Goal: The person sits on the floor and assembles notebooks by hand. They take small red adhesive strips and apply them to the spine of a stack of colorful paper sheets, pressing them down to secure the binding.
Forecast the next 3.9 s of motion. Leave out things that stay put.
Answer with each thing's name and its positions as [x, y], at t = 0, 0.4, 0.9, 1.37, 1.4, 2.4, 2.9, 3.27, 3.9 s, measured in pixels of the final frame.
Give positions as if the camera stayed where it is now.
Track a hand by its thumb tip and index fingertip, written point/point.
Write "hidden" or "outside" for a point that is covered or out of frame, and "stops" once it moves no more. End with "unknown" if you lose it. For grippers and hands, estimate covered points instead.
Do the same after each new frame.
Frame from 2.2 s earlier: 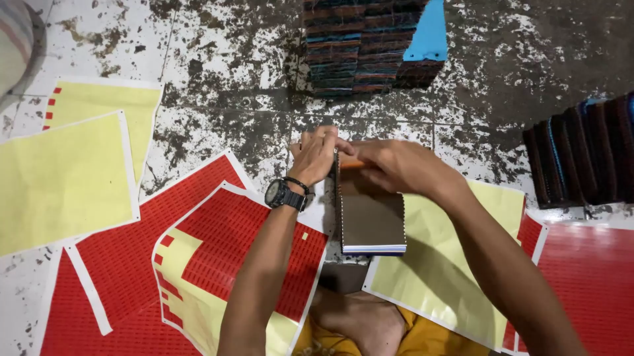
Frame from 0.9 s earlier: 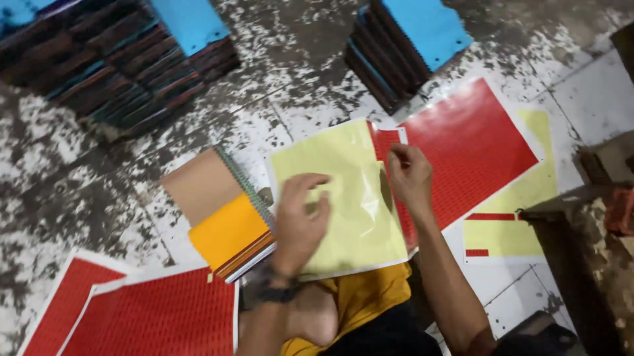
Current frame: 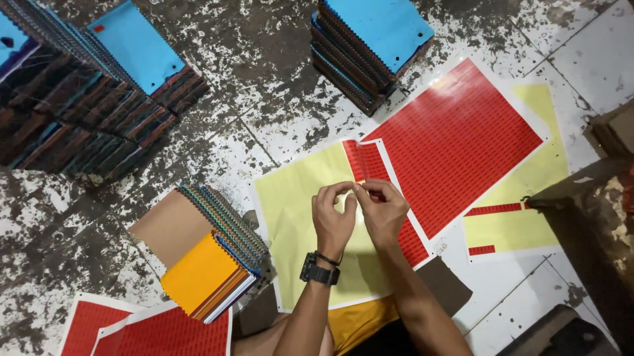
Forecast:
small red sticker strip: [359, 183] [353, 186] [339, 165] [324, 166] [325, 165] [317, 161] stops
small red sticker strip: hidden hidden [356, 184] [339, 177] [339, 177] [324, 166] stops
left hand: [353, 196]/[353, 185] [353, 192]/[352, 185] [354, 191]/[339, 165] [343, 191]/[323, 166] [343, 191]/[323, 166] [339, 186]/[314, 159] stops
right hand: [352, 188]/[363, 185] [356, 183]/[370, 175] [367, 191]/[361, 180] [354, 182]/[364, 177] [354, 181]/[363, 177] [352, 180]/[360, 172] [356, 177]/[362, 171] [355, 175]/[366, 170] [356, 176]/[361, 172]

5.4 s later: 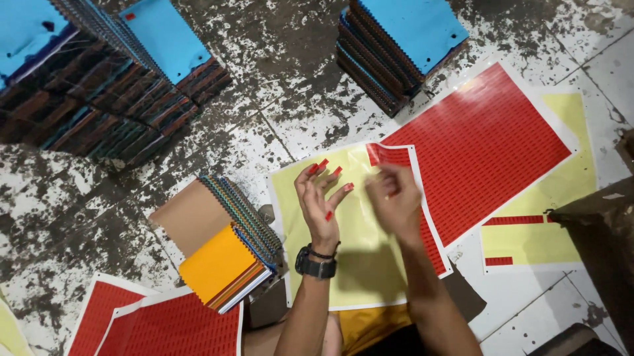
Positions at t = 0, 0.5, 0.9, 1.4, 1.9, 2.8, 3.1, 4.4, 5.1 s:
yellow backing sheet with red stickers along one side: [357, 225] [349, 228] [343, 227] stops
small red sticker strip: [313, 169] [244, 235] [203, 230] [121, 300] [148, 239] [150, 220] [153, 213] hidden hidden
small red sticker strip: [323, 163] [252, 225] [218, 220] [105, 285] [110, 258] hidden hidden [153, 220] hidden
small red sticker strip: [337, 171] [261, 218] [234, 216] hidden hidden hidden hidden hidden hidden
small red sticker strip: [349, 186] [270, 235] [249, 231] hidden hidden hidden hidden hidden hidden
small red sticker strip: [328, 216] [254, 301] [224, 290] [141, 350] hidden hidden hidden hidden hidden
left hand: [308, 181]/[314, 166] [235, 254]/[244, 231] [186, 257]/[203, 227] [78, 327]/[126, 288] [97, 288]/[112, 249] [145, 243]/[155, 225] [148, 247]/[150, 225] [140, 253]/[153, 234] [145, 255]/[132, 230]
right hand: [367, 183]/[380, 167] [369, 167]/[374, 164] [287, 263]/[291, 253] [159, 284]/[148, 274] [163, 240]/[161, 234] [157, 226]/[158, 221] [178, 210]/[164, 202] [163, 219]/[166, 218] [173, 215]/[176, 212]

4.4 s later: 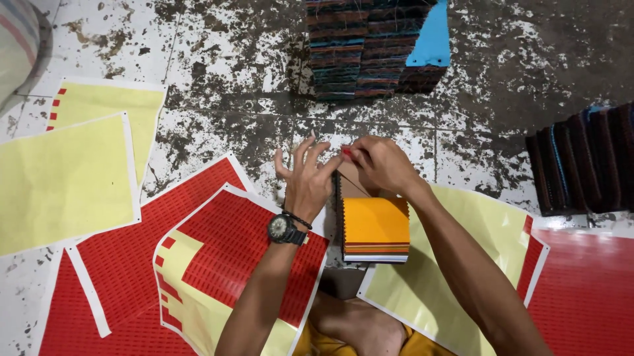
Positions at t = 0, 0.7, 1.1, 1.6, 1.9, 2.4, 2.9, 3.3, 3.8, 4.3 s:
small red sticker strip: hidden hidden hidden hidden hidden [317, 151] [344, 160] [349, 158] [350, 153] hidden
left hand: [319, 167]/[339, 161] [323, 172]/[336, 148] [323, 169]/[332, 132] [317, 169]/[338, 155] [328, 162]/[345, 158] [314, 160]/[328, 134] [332, 162]/[344, 138] [330, 160]/[351, 141] [331, 159]/[345, 157] [323, 160]/[338, 143]
right hand: [354, 156]/[351, 157] [363, 159]/[369, 159] [356, 165]/[350, 158] [358, 157]/[356, 157] [358, 161]/[355, 159] [371, 153]/[380, 160] [356, 166]/[351, 161] [358, 163]/[355, 162] [358, 163]/[357, 162] [371, 152]/[376, 157]

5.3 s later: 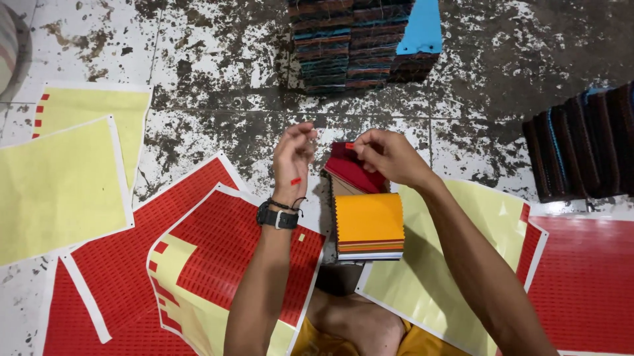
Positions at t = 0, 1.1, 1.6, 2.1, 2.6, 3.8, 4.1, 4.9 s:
small red sticker strip: [295, 181] hidden [333, 170] [344, 156] [341, 151] hidden hidden hidden
left hand: [299, 134]/[310, 125] [322, 154]/[337, 150] [324, 125]/[336, 119] [309, 124]/[313, 116] [320, 152]/[334, 155] [330, 136]/[335, 158] [326, 134]/[332, 156] [339, 163]/[341, 156]
right hand: [360, 150]/[356, 151] [358, 149]/[357, 145] [342, 173]/[337, 166] [354, 160]/[351, 159] [349, 155]/[349, 155] [351, 192]/[349, 151] [353, 175]/[353, 149] [369, 238]/[363, 230]

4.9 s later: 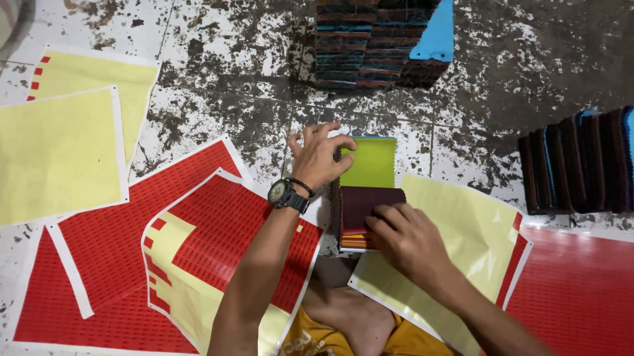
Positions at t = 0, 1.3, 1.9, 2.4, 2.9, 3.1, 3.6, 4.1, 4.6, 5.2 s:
yellow backing sheet with red stickers along one side: [444, 257] [444, 257] [452, 271] [485, 275] [459, 274] [467, 274] [454, 272] [458, 278] [445, 277] [440, 269]
small red sticker strip: hidden hidden [517, 227] [533, 237] [520, 224] [524, 214] [514, 199] [507, 206] [500, 207] [510, 190]
small red sticker strip: hidden hidden hidden hidden hidden hidden [521, 225] [508, 225] [503, 226] [518, 203]
left hand: [349, 157]/[351, 150] [362, 146]/[377, 129] [517, 246]/[525, 236] [530, 234]/[526, 232] [522, 232]/[515, 224] [525, 230]/[518, 214] [520, 225]/[507, 200] [511, 234]/[502, 207] [503, 230]/[495, 207] [509, 209]/[500, 189]
right hand: [374, 232]/[369, 223] [388, 266]/[396, 239] [514, 232]/[516, 234] [533, 253]/[536, 238] [514, 231]/[522, 232] [520, 229]/[530, 228] [512, 220]/[511, 225] [523, 225]/[521, 232] [526, 226]/[519, 228] [535, 241]/[535, 243]

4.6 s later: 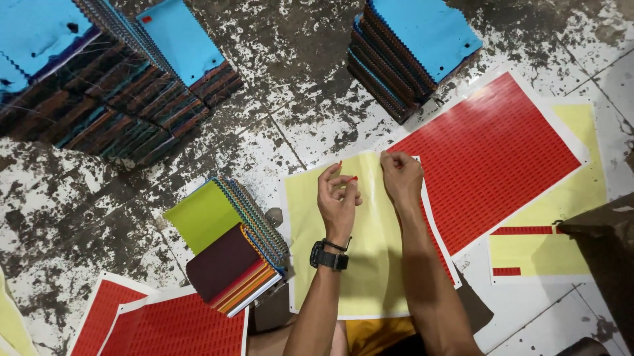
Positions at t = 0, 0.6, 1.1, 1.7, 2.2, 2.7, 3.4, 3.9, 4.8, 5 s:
colorful fabric swatch book: [226, 245] [226, 245] [226, 245] [226, 245] [226, 245] [226, 245] [226, 245] [219, 247] [205, 252] [205, 254]
small red sticker strip: [340, 164] [313, 162] [292, 171] [303, 180] [270, 177] [200, 261] [152, 225] [166, 218] hidden hidden
small red sticker strip: [354, 178] [327, 168] [307, 177] [309, 180] [278, 179] [150, 238] hidden hidden [140, 235] [150, 234]
small red sticker strip: hidden hidden hidden [327, 207] [303, 197] hidden hidden hidden hidden hidden
left hand: [354, 184]/[339, 166] [317, 183]/[311, 162] [309, 207]/[290, 174] [332, 216]/[294, 174] [312, 224]/[268, 176] [156, 288]/[198, 258] [142, 254]/[146, 243] [160, 240]/[166, 225] [140, 251]/[114, 225] [150, 249]/[128, 223]
right hand: [382, 156]/[382, 158] [353, 197]/[352, 200] [357, 185]/[358, 182] [334, 195]/[332, 195] [331, 202]/[331, 210] [217, 243]/[206, 240] [156, 222]/[158, 223] [170, 219]/[172, 217] [176, 244]/[171, 233] [159, 232]/[157, 229]

